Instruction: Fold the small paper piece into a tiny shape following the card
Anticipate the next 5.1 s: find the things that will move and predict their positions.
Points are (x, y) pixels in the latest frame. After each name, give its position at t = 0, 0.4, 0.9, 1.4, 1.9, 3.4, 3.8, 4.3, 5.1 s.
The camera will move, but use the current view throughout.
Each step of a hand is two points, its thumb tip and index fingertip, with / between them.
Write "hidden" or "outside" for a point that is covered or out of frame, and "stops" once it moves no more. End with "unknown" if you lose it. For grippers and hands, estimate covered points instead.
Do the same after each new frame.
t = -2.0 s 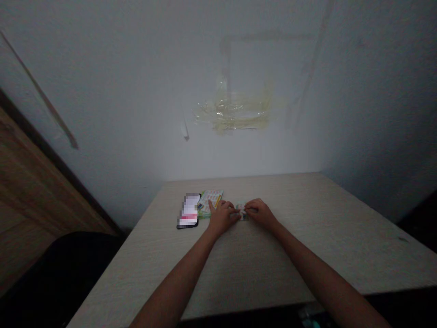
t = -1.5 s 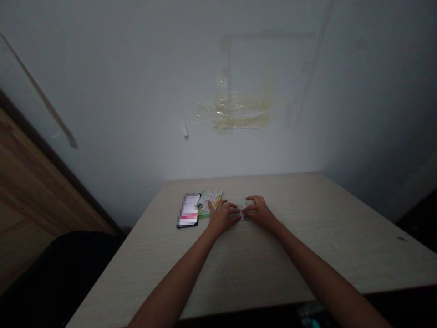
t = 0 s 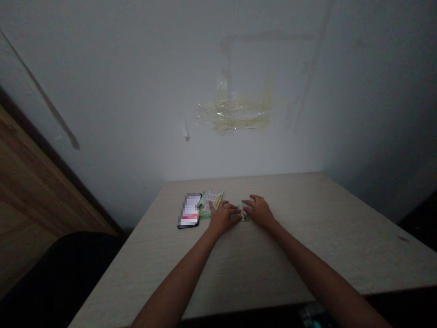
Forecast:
right hand: (244, 208)/(243, 201) (243, 209)/(243, 201) (244, 214)/(243, 201) (245, 221)/(244, 203) (249, 213)/(246, 201) (246, 206)/(242, 202) (248, 206)/(243, 200) (247, 208)/(245, 206) (250, 218)/(248, 215)

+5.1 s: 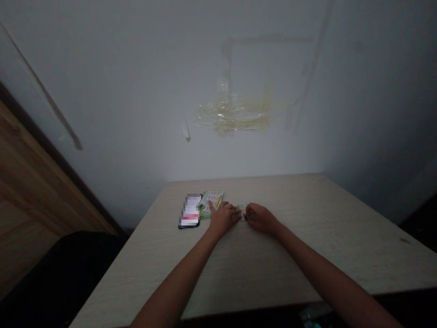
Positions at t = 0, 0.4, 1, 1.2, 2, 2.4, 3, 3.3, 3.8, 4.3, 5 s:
left hand: (240, 216)/(241, 213) (240, 216)/(242, 213) (240, 216)/(242, 213) (240, 216)/(242, 213) (242, 217)/(238, 208) (242, 217)/(238, 210) (243, 216)/(238, 208) (242, 215)/(238, 211) (238, 211)/(237, 210) (234, 209)/(235, 202) (241, 217)/(241, 212)
right hand: (251, 218)/(248, 216) (252, 222)/(247, 219) (249, 222)/(247, 220) (249, 217)/(247, 214) (249, 211)/(248, 208) (249, 211)/(246, 204) (250, 212)/(247, 204) (250, 211)/(248, 203) (252, 205)/(252, 205) (252, 207)/(251, 208) (250, 212)/(248, 212)

